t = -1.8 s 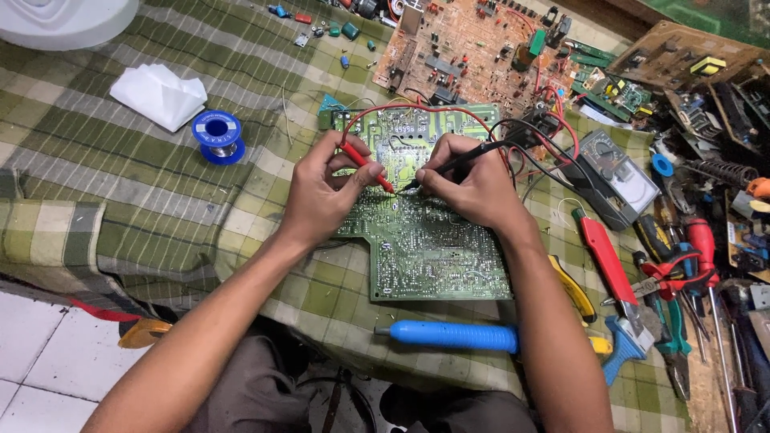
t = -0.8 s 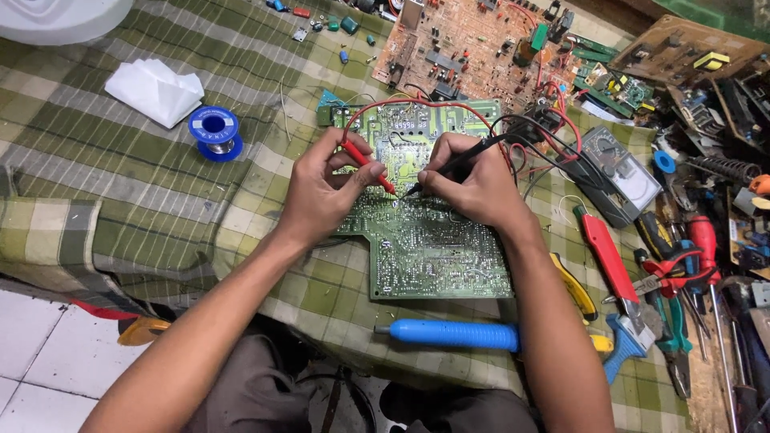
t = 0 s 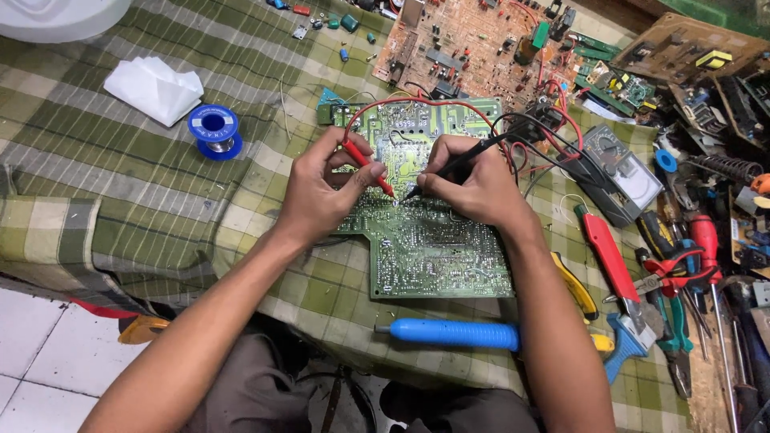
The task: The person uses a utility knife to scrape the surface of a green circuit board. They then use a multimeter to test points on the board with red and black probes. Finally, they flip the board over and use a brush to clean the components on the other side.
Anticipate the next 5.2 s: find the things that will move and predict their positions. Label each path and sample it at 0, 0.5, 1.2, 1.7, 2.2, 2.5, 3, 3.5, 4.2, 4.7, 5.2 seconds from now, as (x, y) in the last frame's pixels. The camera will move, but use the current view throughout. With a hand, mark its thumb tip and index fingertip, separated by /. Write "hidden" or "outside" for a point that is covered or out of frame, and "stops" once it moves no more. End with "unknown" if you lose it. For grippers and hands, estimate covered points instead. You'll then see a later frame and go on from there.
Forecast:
red multimeter probe: (369, 168) (369, 169) (371, 171) (374, 175) (379, 173) (379, 173) (380, 175) (381, 177) (383, 179) stops
left hand: (380, 166)/(368, 153) (381, 167)/(369, 154) (384, 168)/(371, 156) (385, 172)/(373, 159) (394, 173)/(379, 159) (393, 174)/(379, 159) (394, 176)/(382, 161) (392, 174)/(380, 160) (395, 178)/(383, 164) (398, 178)/(386, 164) (402, 179)/(390, 164)

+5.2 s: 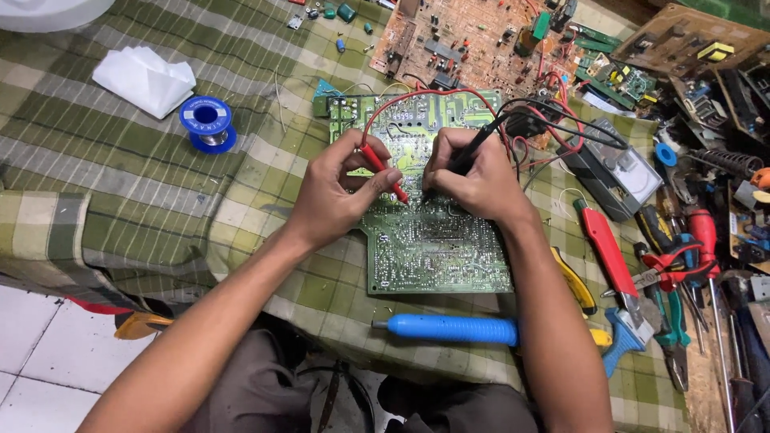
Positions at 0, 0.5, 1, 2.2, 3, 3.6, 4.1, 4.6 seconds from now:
red multimeter probe: (385, 173) (386, 175) (385, 173) (376, 175) (364, 166) (363, 166) stops
black multimeter probe: (458, 160) (458, 159) (457, 159) (451, 163) (446, 163) (441, 166) (440, 166) (436, 169)
left hand: (400, 173)/(387, 158) (401, 177)/(389, 161) (398, 172)/(385, 156) (392, 173)/(379, 159) (378, 158)/(368, 145) (379, 159)/(367, 145) (376, 163)/(365, 147) (374, 162)/(362, 147)
right hand: (422, 181)/(437, 184) (421, 183)/(437, 184) (421, 182)/(433, 182) (414, 185)/(427, 183) (409, 185)/(418, 185) (405, 187)/(413, 185) (403, 188)/(408, 184) (397, 191)/(403, 186)

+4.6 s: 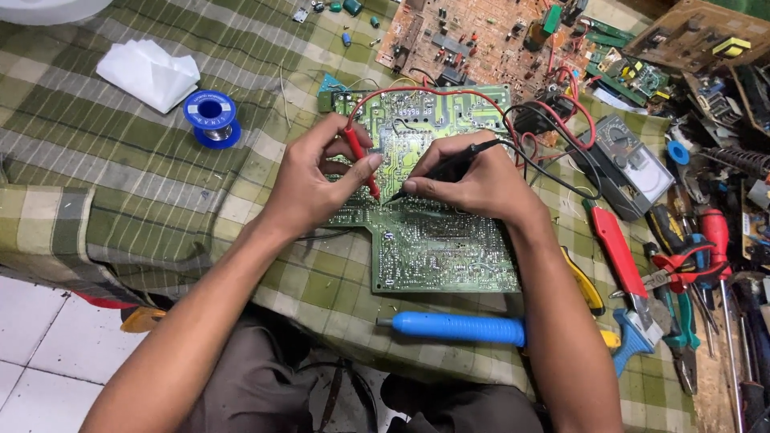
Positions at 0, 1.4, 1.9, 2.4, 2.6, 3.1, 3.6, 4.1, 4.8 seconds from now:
red multimeter probe: (363, 162) (366, 167) (367, 166) (366, 170) (367, 170) (373, 175) (375, 183) (400, 162) (705, 211)
black multimeter probe: (443, 166) (443, 168) (444, 166) (445, 166) (444, 167) (444, 169) (447, 169) (472, 160) (750, 224)
left hand: (379, 158)/(368, 142) (383, 165)/(372, 148) (384, 165)/(373, 149) (380, 164)/(372, 148) (380, 166)/(373, 150) (386, 174)/(379, 156) (389, 183)/(383, 163) (418, 165)/(398, 146) (432, 238)/(430, 201)
right hand: (403, 188)/(409, 183) (403, 192)/(410, 191) (408, 190)/(415, 190) (411, 189)/(420, 190) (412, 190)/(421, 191) (412, 194)/(420, 193) (408, 194)/(419, 191) (433, 171)/(406, 173) (725, 236)/(705, 236)

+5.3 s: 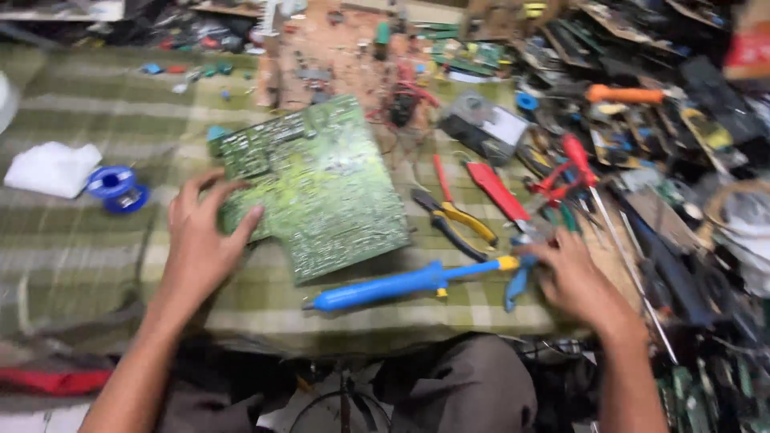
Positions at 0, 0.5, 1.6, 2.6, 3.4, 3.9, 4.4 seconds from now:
green circuit board with brown component side: (319, 186) (323, 186) (310, 172) (310, 165) (311, 172) stops
blue-handled brush: (525, 265) (564, 223) hidden (277, 293) (411, 210) (424, 263) (442, 80)
blue desoldering pump with yellow tip: (411, 283) (411, 283) (521, 185) (494, 211) stops
left hand: (257, 211)/(247, 186) (243, 149)/(201, 149) (189, 136)/(212, 156) (187, 135)/(212, 157) (196, 132)/(209, 161) (195, 131)/(207, 160) (188, 146)/(206, 175)
right hand: (542, 272)/(515, 252) (579, 247)/(561, 218) (529, 199)/(526, 165) (251, 281)/(243, 271) (385, 225)/(393, 221) (413, 263)/(415, 270) (418, 93)/(410, 49)

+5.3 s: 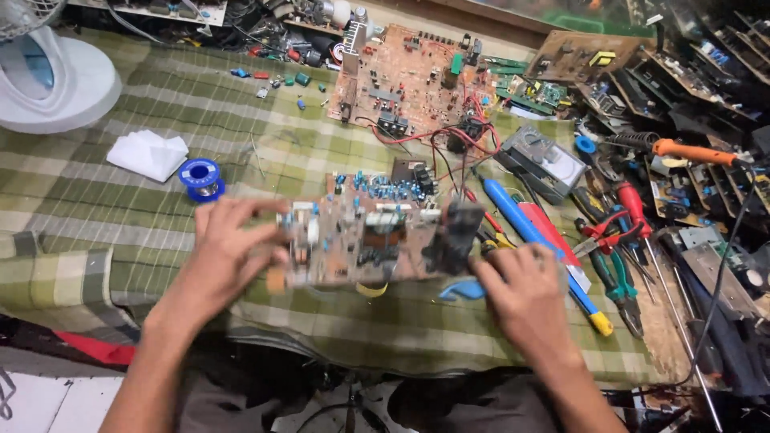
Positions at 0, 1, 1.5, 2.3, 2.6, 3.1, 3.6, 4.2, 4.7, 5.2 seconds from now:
green circuit board with brown component side: (379, 235) (371, 245) stops
blue-handled brush: (472, 289) (556, 323) (541, 322) (627, 307) (478, 225) (442, 190) (435, 196) (396, 162) (384, 171) (376, 176)
left hand: (290, 257)/(284, 242) (308, 306)/(290, 268) (301, 305)/(283, 271) (324, 401)/(318, 389) (269, 236)/(263, 229) (292, 202)/(289, 201) (291, 217)/(287, 215) stops
right hand: (485, 271)/(478, 269) (542, 336)/(548, 310) (533, 326)/(531, 312) (612, 309)/(629, 304) (464, 223)/(470, 217) (433, 191)/(436, 188) (423, 193)/(426, 196) (381, 171)/(407, 177) (372, 182)/(391, 182) (368, 194)/(382, 188)

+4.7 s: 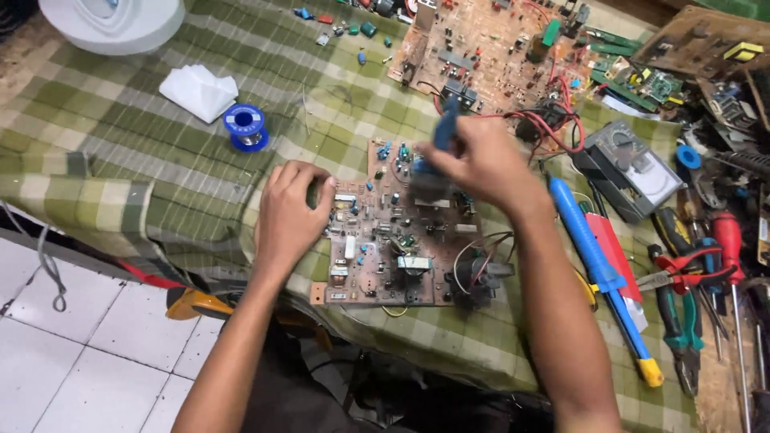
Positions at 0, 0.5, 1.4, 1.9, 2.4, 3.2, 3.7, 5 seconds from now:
blue-handled brush: (439, 150) (429, 157) (475, 201) (494, 195) (460, 270) (460, 346) (458, 361) (458, 377)
right hand: (423, 161)/(445, 165) (416, 175)/(433, 172) (470, 215)/(462, 211) (482, 214)/(480, 198) (457, 294)/(451, 285) (452, 352)/(458, 341) (454, 365)/(455, 357) (451, 383)/(457, 374)

